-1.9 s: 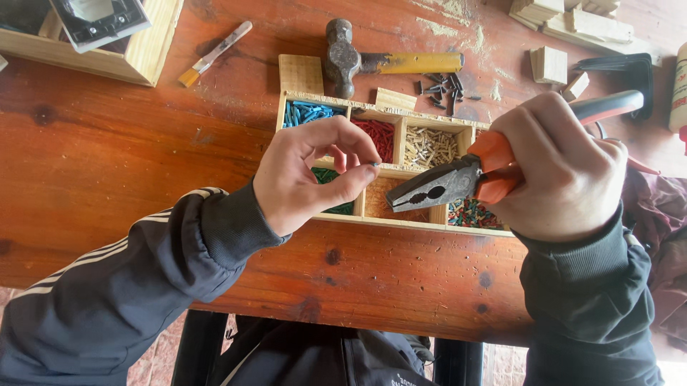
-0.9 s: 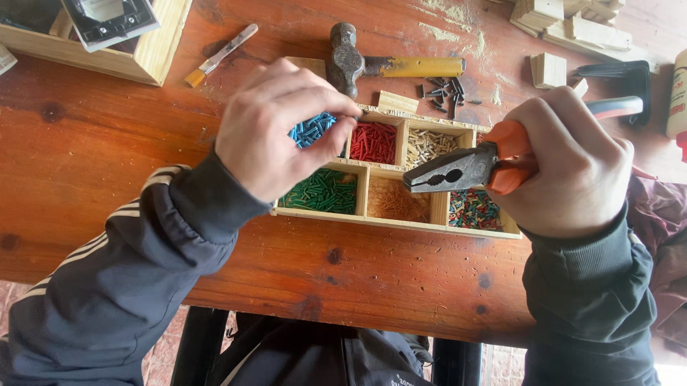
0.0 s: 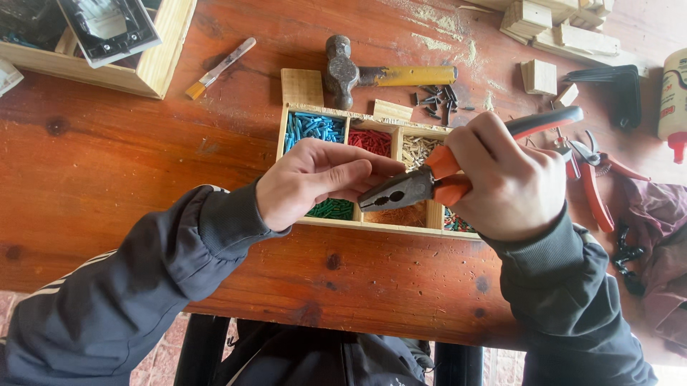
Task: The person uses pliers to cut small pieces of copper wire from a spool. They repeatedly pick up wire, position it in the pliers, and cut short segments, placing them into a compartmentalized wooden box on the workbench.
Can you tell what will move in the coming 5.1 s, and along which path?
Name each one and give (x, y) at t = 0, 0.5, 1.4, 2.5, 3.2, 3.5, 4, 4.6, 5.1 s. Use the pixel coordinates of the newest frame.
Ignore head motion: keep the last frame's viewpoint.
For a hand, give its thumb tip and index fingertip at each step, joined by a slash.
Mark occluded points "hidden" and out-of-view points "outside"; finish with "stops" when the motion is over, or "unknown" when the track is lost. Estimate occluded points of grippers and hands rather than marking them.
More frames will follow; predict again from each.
orange-handled combination pliers: (442, 178) (435, 174) (389, 66) (621, 158) (617, 158) (617, 158) (604, 154) (592, 148) (590, 146)
left hand: (367, 171)/(397, 167) (364, 176)/(393, 163) (289, 63)/(300, 62) (389, 168)/(383, 166) (447, 198)/(438, 207) (454, 197)/(440, 210) (461, 191)/(467, 199) (360, 154)/(355, 160) (339, 131)/(342, 124)
right hand: (460, 154)/(453, 163) (442, 168)/(446, 146) (410, 72)/(393, 42) (588, 143)/(607, 130) (589, 149)/(581, 142) (588, 148)/(581, 141) (569, 146)/(569, 140) (569, 133)/(556, 139) (549, 155)/(551, 136)

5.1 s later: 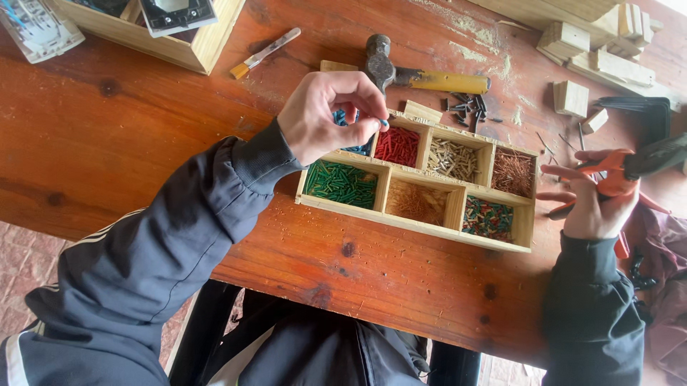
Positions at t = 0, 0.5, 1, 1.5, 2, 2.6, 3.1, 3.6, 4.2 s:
orange-handled combination pliers: (618, 173) (582, 178) (586, 180) (554, 178) (478, 151) (488, 146) (476, 148) (464, 156) (467, 158)
short blue insulated wire piece: (384, 123) (387, 123) (383, 131) (382, 133) (386, 141) (398, 137) (390, 155) stops
left hand: (376, 125)/(380, 119) (378, 124)/(383, 125) (374, 132)/(381, 129) (377, 132)/(382, 130) (379, 140)/(384, 136) (399, 146)/(404, 133) (402, 170)/(382, 147) (399, 169)/(376, 143) (406, 171)/(376, 146)
right hand: (575, 177)/(579, 158) (553, 185)/(573, 159) (559, 184)/(580, 165) (545, 166)/(556, 138) (502, 141)/(485, 115) (508, 136)/(493, 110) (507, 138)/(491, 118) (481, 152)/(480, 131) (484, 156)/(481, 134)

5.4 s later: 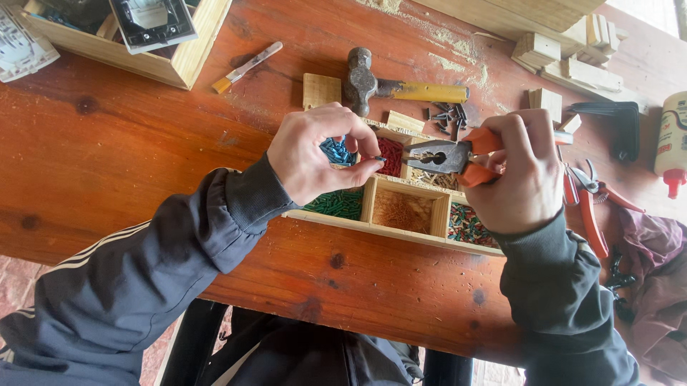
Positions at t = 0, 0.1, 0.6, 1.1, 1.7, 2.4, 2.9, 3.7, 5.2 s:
orange-handled combination pliers: (476, 157) (474, 160) (462, 162) (458, 164) (466, 163) (433, 180) (431, 182) (431, 187) (471, 179)
short blue insulated wire piece: (380, 159) (381, 160) (384, 164) (391, 167) (380, 160) hidden hidden hidden hidden
left hand: (378, 165)/(373, 156) (379, 165)/(373, 157) (381, 166)/(373, 162) (388, 173)/(387, 169) (381, 167)/(377, 151) (378, 188)/(373, 159) (375, 193)/(371, 164) (372, 201)/(365, 168) (382, 183)/(391, 179)
right hand: (495, 164)/(482, 142) (488, 169)/(479, 145) (478, 175)/(474, 145) (470, 178)/(467, 149) (485, 176)/(477, 144) (452, 193)/(445, 156) (439, 178)/(440, 159) (435, 177)/(431, 169) (473, 170)/(468, 167)

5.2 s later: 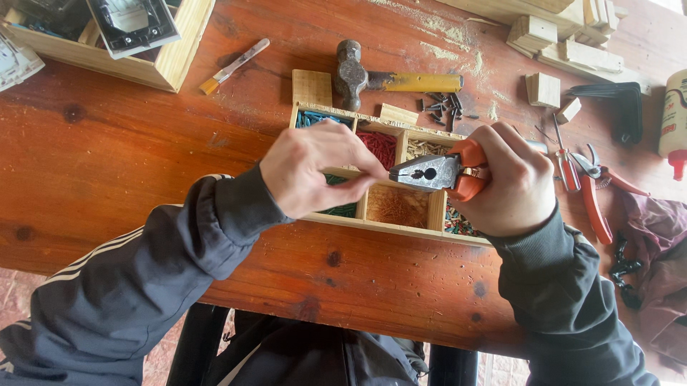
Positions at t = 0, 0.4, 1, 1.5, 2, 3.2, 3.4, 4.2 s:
orange-handled combination pliers: (465, 170) (457, 178) (455, 176) (451, 177) (438, 185) (387, 97) (391, 98) (558, 158)
short blue insulated wire piece: hidden (359, 123) (349, 118) (339, 112) (357, 147) hidden hidden (342, 109)
left hand: (374, 179)/(382, 175) (350, 131)/(354, 128) (343, 122)/(347, 114) (343, 116)/(342, 116) (352, 145)/(349, 143) (295, 62)/(302, 62) (303, 69)/(307, 67) (334, 108)/(344, 105)
right hand: (467, 162)/(461, 159) (443, 163)/(456, 166) (444, 161)/(451, 166) (441, 166)/(447, 166) (445, 162)/(454, 172) (417, 100)/(385, 85) (419, 106)/(388, 89) (535, 155)/(542, 136)

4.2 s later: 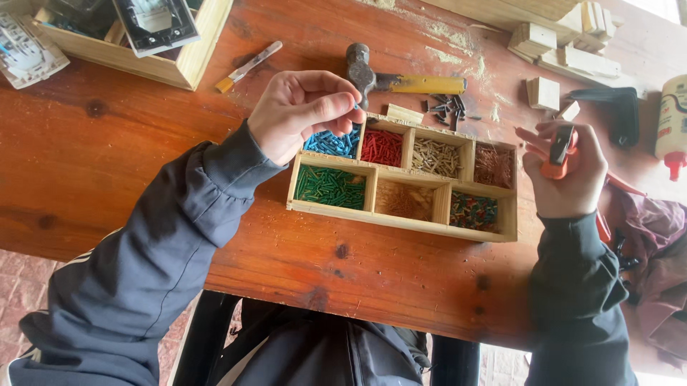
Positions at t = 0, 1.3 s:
orange-handled combination pliers: (559, 157) (586, 149)
left hand: (349, 105)/(358, 102) (411, 160)/(413, 157)
right hand: (537, 154)/(544, 136) (553, 133)/(562, 134)

